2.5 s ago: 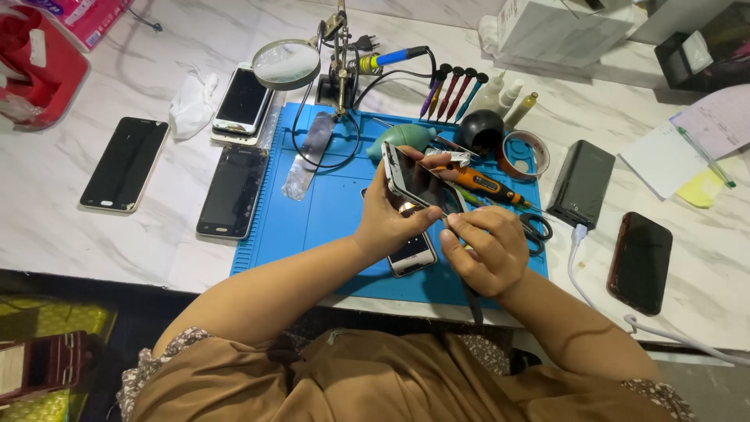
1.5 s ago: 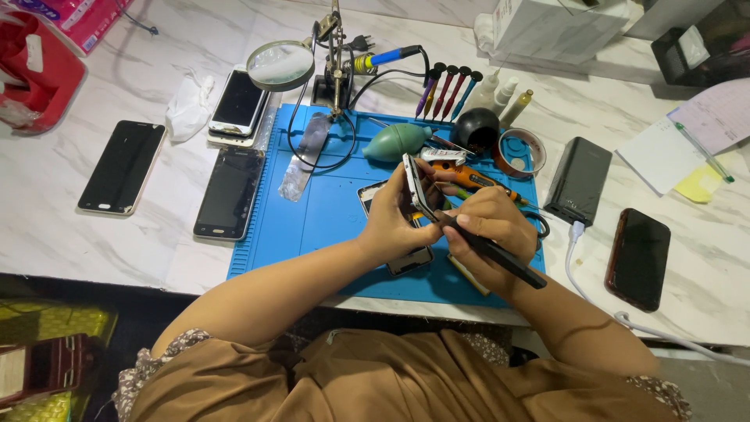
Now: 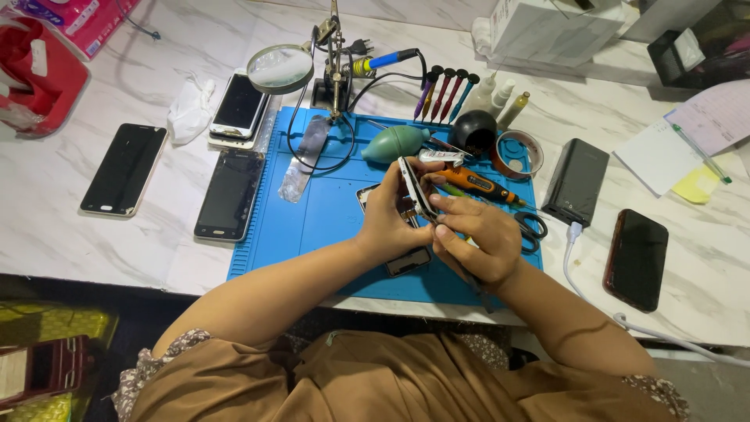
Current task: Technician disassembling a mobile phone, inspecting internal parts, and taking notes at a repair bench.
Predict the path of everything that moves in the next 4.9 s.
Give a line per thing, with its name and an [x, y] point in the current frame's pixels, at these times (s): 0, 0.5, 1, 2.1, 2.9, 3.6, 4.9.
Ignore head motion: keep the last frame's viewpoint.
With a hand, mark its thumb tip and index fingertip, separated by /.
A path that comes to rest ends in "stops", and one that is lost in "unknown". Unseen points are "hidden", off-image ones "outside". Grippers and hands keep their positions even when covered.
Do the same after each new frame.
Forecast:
phone chassis with orange flex cable: [412, 191] [438, 221] [400, 182] [393, 169] [385, 170] [390, 176] [400, 178]
white-bezel display panel with silver back: [420, 188] [444, 220] [407, 176] [398, 161] [392, 160] [396, 158] [404, 152]
black pry tool: [475, 281] [527, 268] [481, 231] [489, 222] [480, 229] [479, 226] [470, 231]
left hand: [453, 224]/[425, 169] [463, 245]/[447, 187] [421, 192]/[405, 154] [394, 165]/[383, 138] [370, 153]/[387, 138] [376, 165]/[391, 122] [390, 164]/[394, 134]
right hand: [428, 232]/[433, 231] [486, 229]/[503, 228] [445, 215]/[458, 210] [446, 203]/[454, 204] [443, 202]/[447, 199] [450, 195]/[450, 195] [455, 185]/[439, 174]

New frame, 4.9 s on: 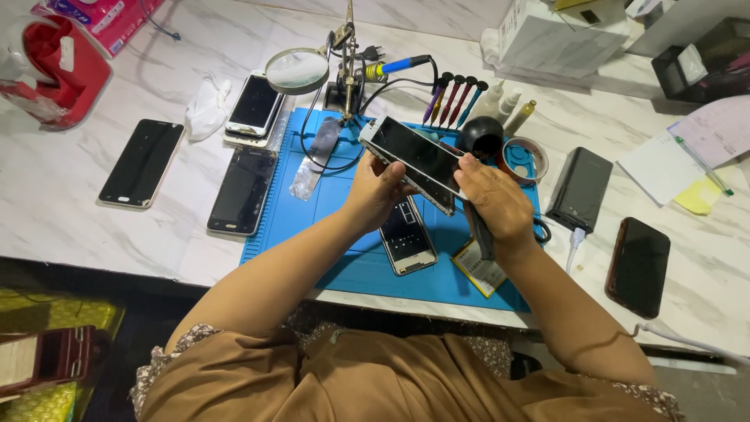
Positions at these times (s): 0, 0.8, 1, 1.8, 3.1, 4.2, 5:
phone chassis with orange flex cable: [410, 178] [401, 152] [399, 157] [399, 162] [426, 173] [391, 169] [403, 215]
white-bezel display panel with silver back: [416, 152] [442, 144] [430, 143] [413, 161] [411, 175] [505, 122] [455, 152]
black pry tool: [479, 230] [489, 211] [483, 221] [472, 219] hidden hidden hidden
left hand: [402, 164]/[406, 136] [396, 159]/[392, 113] [385, 149]/[397, 127] [393, 134]/[392, 133] [421, 167]/[416, 137] [391, 144]/[420, 135] [402, 236]/[415, 189]
right hand: [465, 185]/[451, 174] [474, 180]/[471, 163] [467, 182]/[463, 167] [444, 188]/[444, 176] [445, 220]/[437, 182] [518, 160]/[501, 137] [479, 180]/[457, 157]

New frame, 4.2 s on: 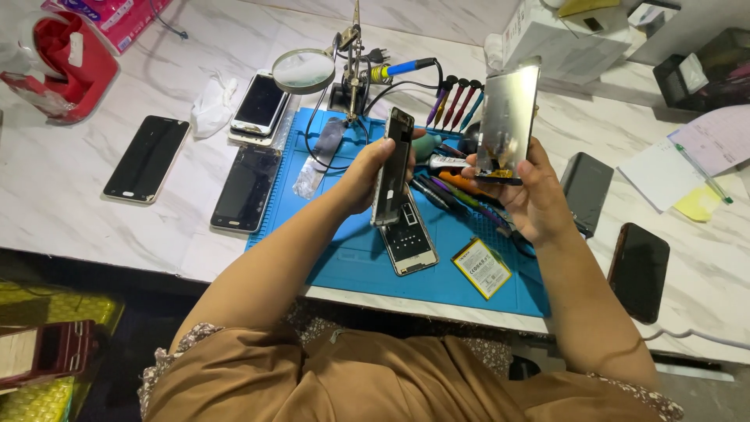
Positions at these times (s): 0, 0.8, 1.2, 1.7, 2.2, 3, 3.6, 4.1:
phone chassis with orange flex cable: [394, 166] [401, 215] [381, 214] stops
white-bezel display panel with silver back: [507, 123] [457, 151] [451, 156] [445, 162] stops
dark cracked phone screen panel: [246, 188] [246, 188] [259, 178] [242, 170] [247, 180] [255, 179] [247, 194] [247, 194]
black phone with gold rim: [146, 158] [146, 158] [146, 158] [146, 158] [146, 158] [146, 158] [142, 163] [104, 165]
left hand: [394, 142]/[423, 135] [403, 235]/[416, 188] [266, 200]/[237, 158] [262, 196]/[220, 156] [259, 207]/[225, 166] [271, 208]/[274, 181] [161, 193]/[111, 175] [124, 197]/[79, 179]
right hand: [520, 160]/[503, 137] [481, 179]/[459, 157] [474, 183]/[454, 164] [470, 187]/[448, 166] stops

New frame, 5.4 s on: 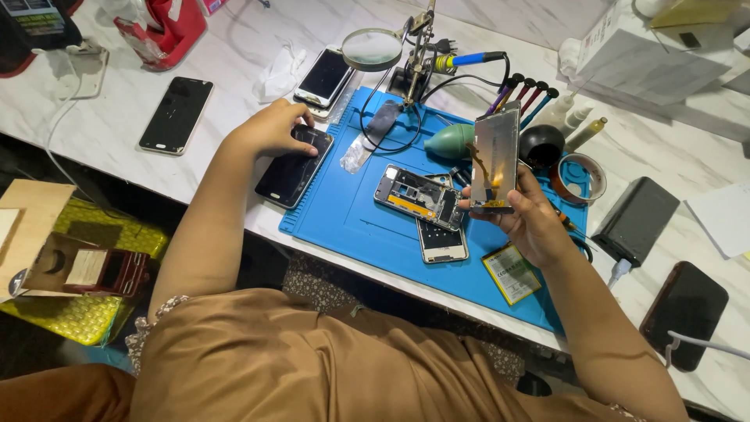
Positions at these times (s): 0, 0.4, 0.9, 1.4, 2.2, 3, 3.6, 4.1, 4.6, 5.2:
phone chassis with orange flex cable: [418, 197] [418, 197] [418, 197] [418, 197] [418, 197] [420, 199] [420, 203] [433, 221] [437, 224] [359, 188]
white-bezel display panel with silver back: [495, 159] [495, 161] [483, 166] [441, 186] [330, 133] [246, 127] [233, 139] stops
dark cracked phone screen panel: [294, 166] [287, 150] [400, 178] [427, 196] [298, 121] [224, 117] [211, 140] stops
left hand: [314, 158]/[309, 128] [304, 115]/[295, 103] [385, 123]/[408, 118] [408, 149]/[427, 149] [324, 136]/[302, 104] [270, 155]/[269, 146] [330, 175]/[323, 140] [409, 190]/[444, 184] [411, 205]/[437, 187] [343, 204]/[338, 167]
right hand: [516, 190]/[495, 165] [512, 196]/[493, 161] [507, 197]/[484, 171] [443, 235]/[452, 192] [482, 205]/[490, 176] [446, 231]/[459, 184] [452, 224]/[456, 200] [452, 237]/[448, 197] [442, 273]/[424, 213] [519, 175]/[512, 154]

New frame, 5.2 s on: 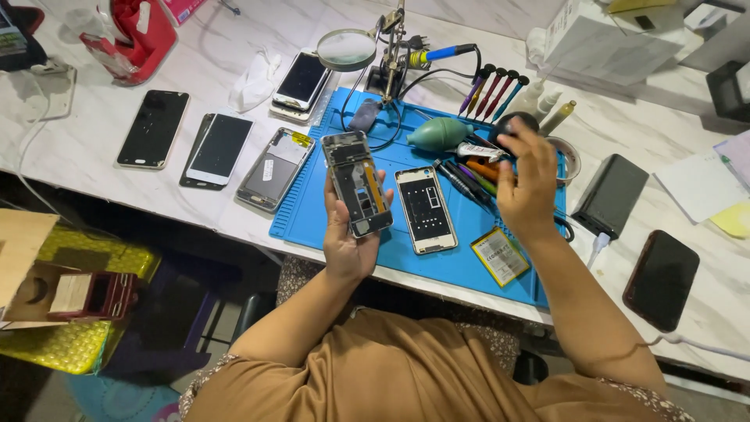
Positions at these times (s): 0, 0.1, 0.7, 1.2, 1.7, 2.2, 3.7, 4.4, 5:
phone chassis with orange flex cable: [356, 183] [354, 183] [401, 131] [423, 153] [432, 168] [437, 171] [442, 179] [439, 188] [442, 194]
purple and green toothbrush: [480, 183] [480, 183] [496, 189] [514, 172] [484, 177] [460, 165] [441, 196] [475, 158] [476, 155]
left hand: [341, 201]/[333, 165] [349, 199]/[324, 164] [369, 104]/[422, 105] [398, 109]/[456, 126] [416, 129]/[460, 135] [417, 128]/[468, 151] [424, 132]/[472, 153] [429, 147]/[474, 176] [437, 149]/[475, 178]
right hand: [507, 159]/[500, 139] [498, 154]/[509, 139] [517, 190]/[510, 187] [533, 192]/[532, 188] [491, 187]/[477, 155] [465, 179]/[452, 162] [465, 203]/[441, 195] [492, 170]/[478, 158] [496, 166]/[480, 152]

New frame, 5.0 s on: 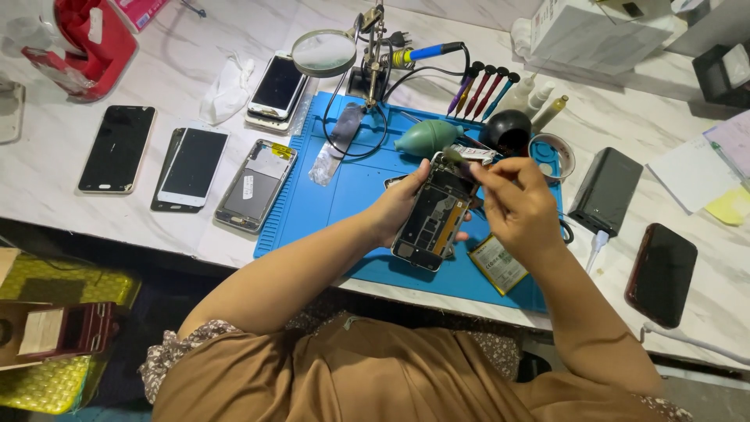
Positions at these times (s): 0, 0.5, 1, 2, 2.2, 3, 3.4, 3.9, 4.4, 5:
phone chassis with orange flex cable: [435, 213] [431, 204] [426, 189] [417, 181] [412, 182] [433, 190] [434, 189] [440, 184] [439, 189] [436, 201]
purple and green toothbrush: [469, 169] [479, 162] [454, 192] [440, 224] [483, 192] [476, 181] stops
left hand: [427, 163]/[468, 189] [419, 150]/[463, 175] [401, 140]/[453, 146] [387, 135]/[439, 133] [400, 140]/[420, 128] [423, 175]/[426, 145] [405, 155]/[427, 146] [423, 164]/[416, 147] [410, 150]/[410, 151] [412, 148]/[414, 158]
right hand: [491, 180]/[473, 166] [501, 178]/[484, 163] [476, 198]/[458, 194] [460, 231]/[448, 229] [494, 201]/[482, 191] [460, 204]/[457, 211] [459, 203]/[458, 207] [467, 198]/[463, 204] [466, 201]/[464, 208] [459, 214]/[458, 220]

